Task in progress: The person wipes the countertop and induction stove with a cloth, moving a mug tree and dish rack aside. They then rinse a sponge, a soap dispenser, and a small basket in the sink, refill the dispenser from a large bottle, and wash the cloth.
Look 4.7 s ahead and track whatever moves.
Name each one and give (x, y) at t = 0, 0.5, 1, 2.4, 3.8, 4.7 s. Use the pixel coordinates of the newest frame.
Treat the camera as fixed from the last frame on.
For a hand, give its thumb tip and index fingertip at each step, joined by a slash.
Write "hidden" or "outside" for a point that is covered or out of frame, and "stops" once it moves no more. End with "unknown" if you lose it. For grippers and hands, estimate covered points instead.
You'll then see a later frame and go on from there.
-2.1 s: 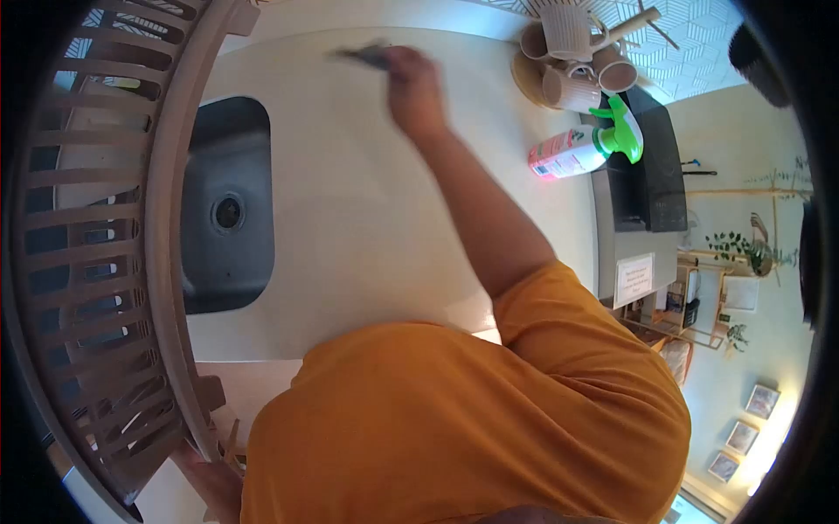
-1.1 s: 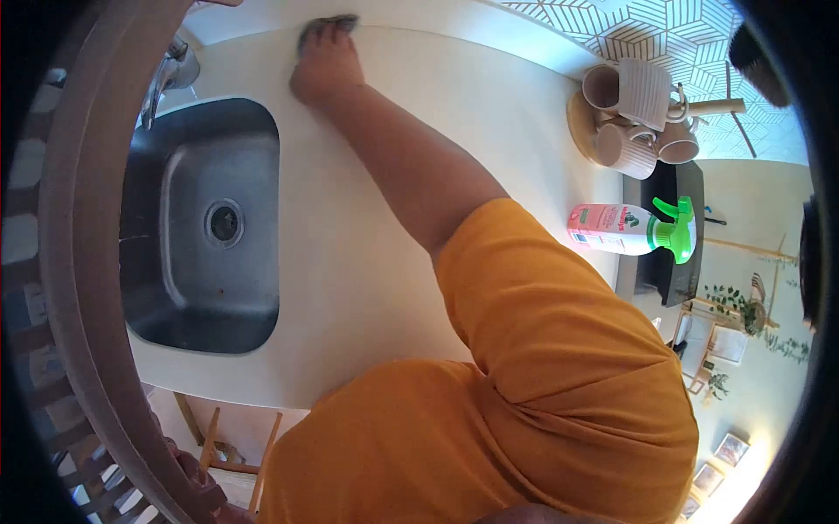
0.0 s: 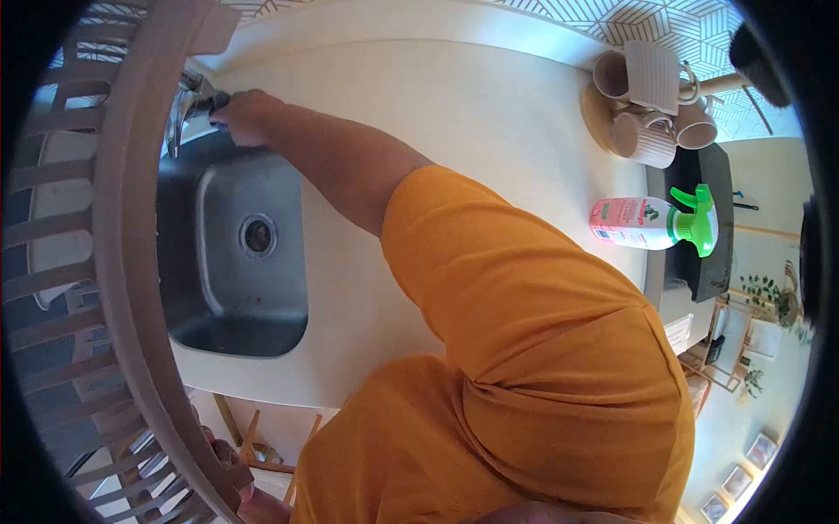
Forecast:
grey cleaning cloth: (220, 105) (233, 80) (244, 59) hidden (183, 356) (186, 327)
taupe plastic dish rack with tray: (92, 255) (78, 213) (97, 183) (275, 273) (408, 199) (408, 199)
white plastic cutlery cup: hidden hidden hidden (238, 181) hidden (467, 45)
left hand: (171, 451)/(188, 420) (164, 441)/(181, 403) (164, 440)/(180, 400) (309, 415)/(311, 384) (198, 365)/(177, 341) (196, 337)/(181, 316)
right hand: (237, 126)/(217, 119) (213, 66)/(198, 59) (221, 92)/(221, 89) (299, 336)/(276, 314) (160, 356)/(165, 299) (495, 45)/(490, 25)

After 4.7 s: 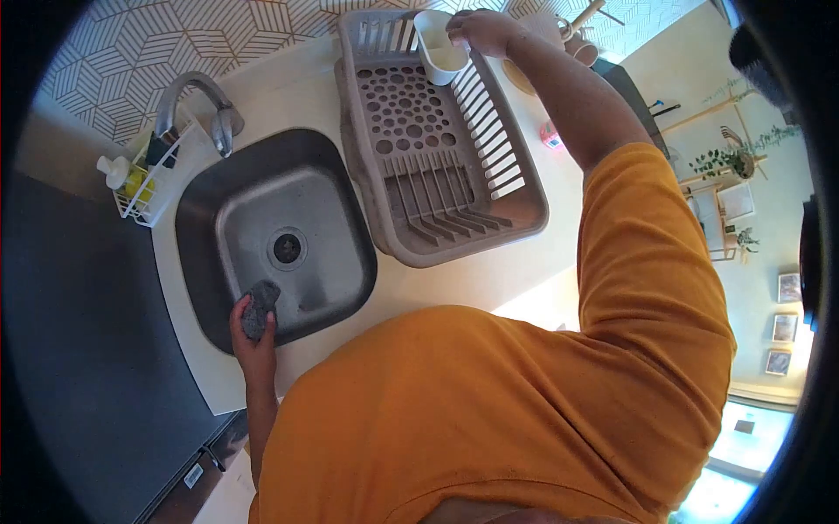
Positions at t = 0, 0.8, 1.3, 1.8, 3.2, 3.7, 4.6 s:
grey cleaning cloth: (258, 309) (371, 238) (372, 229) (367, 244) (408, 108) (377, 189) (429, 150)
taupe plastic dish rack with tray: (433, 138) (438, 149) (441, 149) (448, 155) (448, 155) (445, 162) (444, 170)
white plastic cutlery cup: (440, 46) (415, 63) hidden hidden hidden hidden hidden
left hand: (270, 316)/(251, 300) (376, 255)/(391, 206) (384, 242)/(395, 200) (383, 244)/(352, 192) (390, 113)/(359, 83) (390, 186)/(369, 148) (385, 180)/(359, 141)
right hand: (457, 42)/(449, 33) (409, 85)/(409, 65) (456, 58)/(459, 48) (477, 67)/(499, 27) (402, 80)/(394, 73) (395, 202)/(390, 195) (432, 148)/(430, 146)

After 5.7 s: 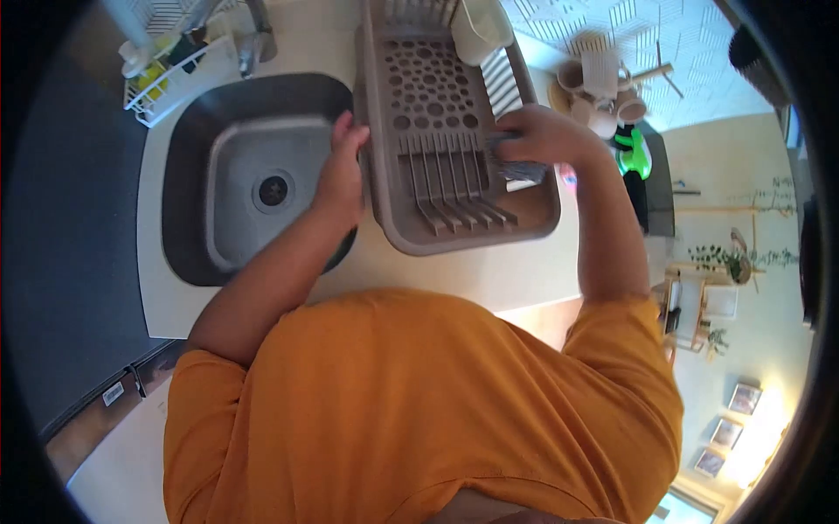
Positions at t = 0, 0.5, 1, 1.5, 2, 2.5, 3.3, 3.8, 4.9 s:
grey cleaning cloth: (518, 157) (552, 161) (561, 143) (253, 176) (261, 150) (261, 150) (265, 164) (287, 141) hidden
taupe plastic dish rack with tray: (448, 131) (447, 133) (434, 115) (418, 114) stops
white plastic cutlery cup: (481, 29) (476, 33) (463, 31) (432, 25) stops
small white wire basket: (177, 79) (177, 79) (177, 79) (177, 79) (177, 79) (180, 78) (208, 153) (217, 170) (209, 196)
yellow soap dispenser with white pump: (147, 72) (147, 72) (147, 72) (147, 72) (147, 72) (156, 81) (198, 187) (210, 175) (238, 182)
left hand: (363, 136)/(354, 120) (388, 140)/(397, 131) (369, 162)/(378, 162) (215, 161)/(245, 152) (239, 114)/(212, 95) (164, 111)/(165, 109) (210, 210)/(214, 204) (223, 204)/(223, 199) (266, 113)/(262, 120)
right hand: (498, 153)/(502, 141) (532, 140)/(535, 149) (559, 103)/(559, 101) (235, 63)/(239, 46) (235, 71)/(238, 61) (216, 112)/(217, 113) (238, 149)/(234, 139) (301, 148)/(303, 134) (253, 59)/(249, 65)

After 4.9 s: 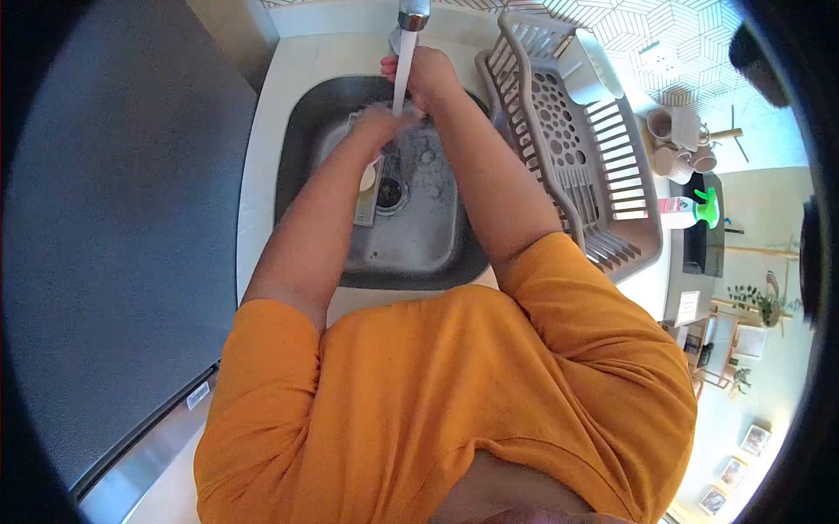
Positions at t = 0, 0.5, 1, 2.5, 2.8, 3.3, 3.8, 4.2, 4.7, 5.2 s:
grey cleaning cloth: hidden (401, 163) (394, 168) (418, 192) (412, 234) (416, 211) (428, 200) (412, 207) (392, 216) (388, 257)
left hand: (408, 115)/(398, 120) (385, 122)/(374, 124) (380, 124)/(374, 113) (402, 201)/(401, 200) (398, 182)/(418, 192) (430, 206)/(441, 209) (448, 208)/(438, 215) (428, 238)/(424, 235) (417, 244)/(392, 235) (407, 274)/(383, 256)
right hand: (395, 56)/(387, 60) (403, 125)/(401, 113) (393, 124)/(394, 118) (417, 200)/(416, 180) (420, 249)/(401, 226) (415, 182)/(393, 183) (397, 175)/(385, 158) (430, 191)/(429, 194) (400, 177)/(391, 172) (402, 270)/(399, 247)

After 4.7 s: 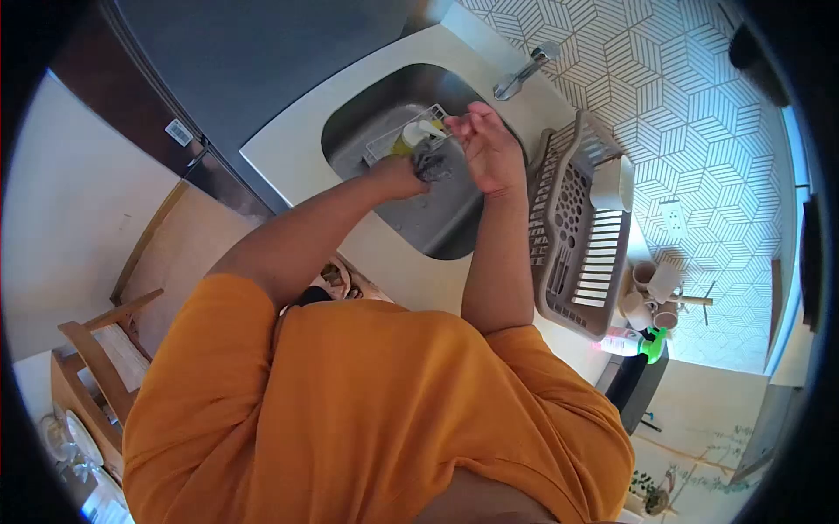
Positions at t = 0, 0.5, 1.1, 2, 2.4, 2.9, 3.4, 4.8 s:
grey cleaning cloth: (430, 160) (407, 179) (474, 132) (492, 68) (477, 62) (449, 35) (447, 42) (300, 161)
left hand: (429, 193)/(412, 180) (404, 208)/(392, 191) (352, 171)/(362, 154) (352, 163)/(361, 154) (355, 165)/(361, 157) (354, 163)/(358, 158) (354, 164)/(355, 161) (250, 184)/(259, 178)
right hand: (468, 125)/(464, 119) (411, 192)/(417, 183) (489, 96)/(487, 90) (483, 73)/(495, 70) (457, 57)/(465, 59) (446, 40)/(443, 21) (417, 36)/(423, 30) (285, 200)/(274, 189)

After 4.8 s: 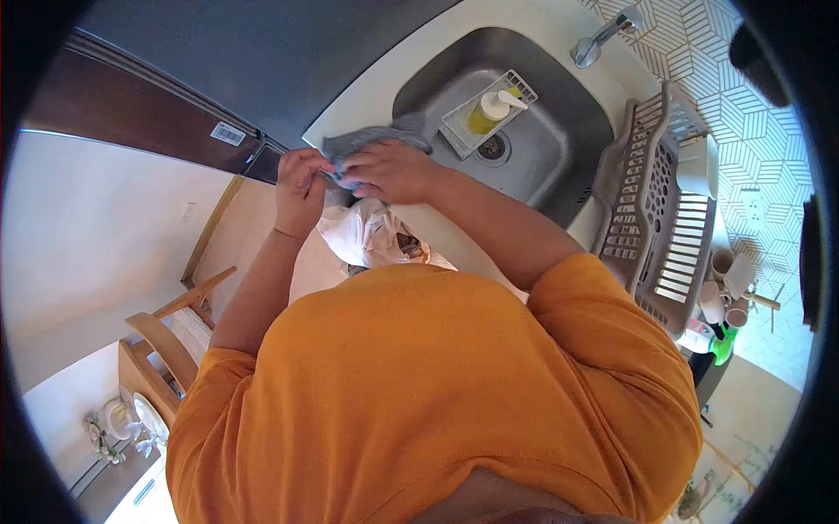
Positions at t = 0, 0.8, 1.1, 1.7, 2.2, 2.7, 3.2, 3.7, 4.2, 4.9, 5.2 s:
grey cleaning cloth: (371, 145) (384, 190) (357, 210) (502, 247) (417, 47) outside outside (374, 59) (498, 207) stops
yellow soap dispenser with white pump: (488, 113) (488, 113) (488, 113) (488, 113) (488, 113) (488, 113) (488, 113) (488, 113) (491, 111) (513, 94) (543, 101)
left hand: (317, 176)/(326, 169) (340, 167)/(346, 162) (353, 162)/(360, 155) (362, 164)/(369, 162) (363, 125)/(359, 112) (343, 143)/(333, 141) (360, 111)/(360, 115) (403, 69)/(413, 51) (504, 128)/(493, 88) (541, 101)/(539, 75) (548, 98)/(525, 59)
right hand: (359, 189)/(345, 178) (397, 206)/(386, 179) (372, 222)/(364, 200) (496, 276)/(507, 249) (403, 56)/(408, 45) outside outside (365, 76)/(368, 66) (513, 145)/(520, 127) (493, 121)/(508, 96) (528, 113)/(546, 100)

